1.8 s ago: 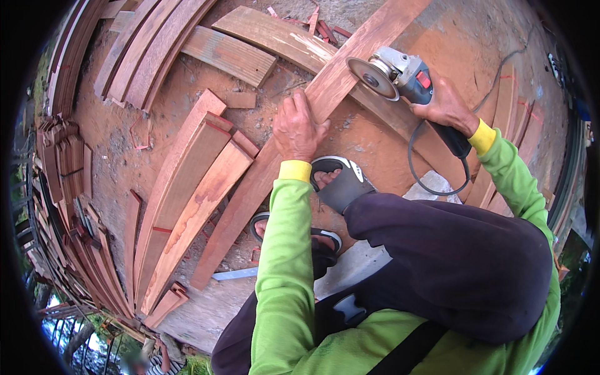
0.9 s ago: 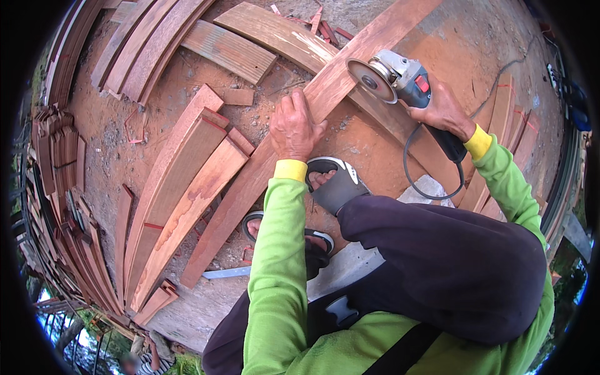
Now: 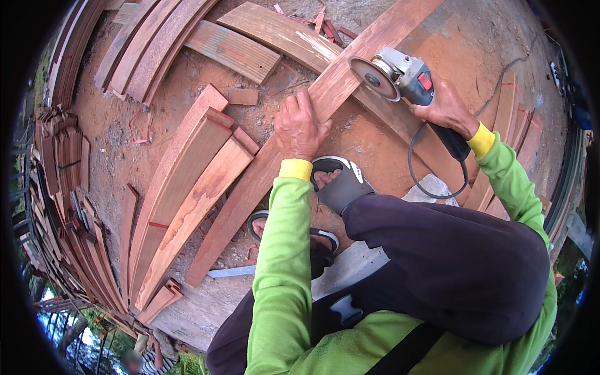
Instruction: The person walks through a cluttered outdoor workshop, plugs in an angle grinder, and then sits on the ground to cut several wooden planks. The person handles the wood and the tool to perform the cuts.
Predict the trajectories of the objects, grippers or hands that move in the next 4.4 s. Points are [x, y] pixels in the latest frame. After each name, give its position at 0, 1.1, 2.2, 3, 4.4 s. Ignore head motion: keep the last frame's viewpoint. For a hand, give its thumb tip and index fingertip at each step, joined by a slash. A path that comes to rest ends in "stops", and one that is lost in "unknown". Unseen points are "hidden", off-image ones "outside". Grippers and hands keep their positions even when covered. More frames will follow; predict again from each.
right hand: [416, 105]/[422, 77] [414, 104]/[420, 77] [412, 102]/[421, 75] [411, 101]/[422, 74] [408, 96]/[414, 70]

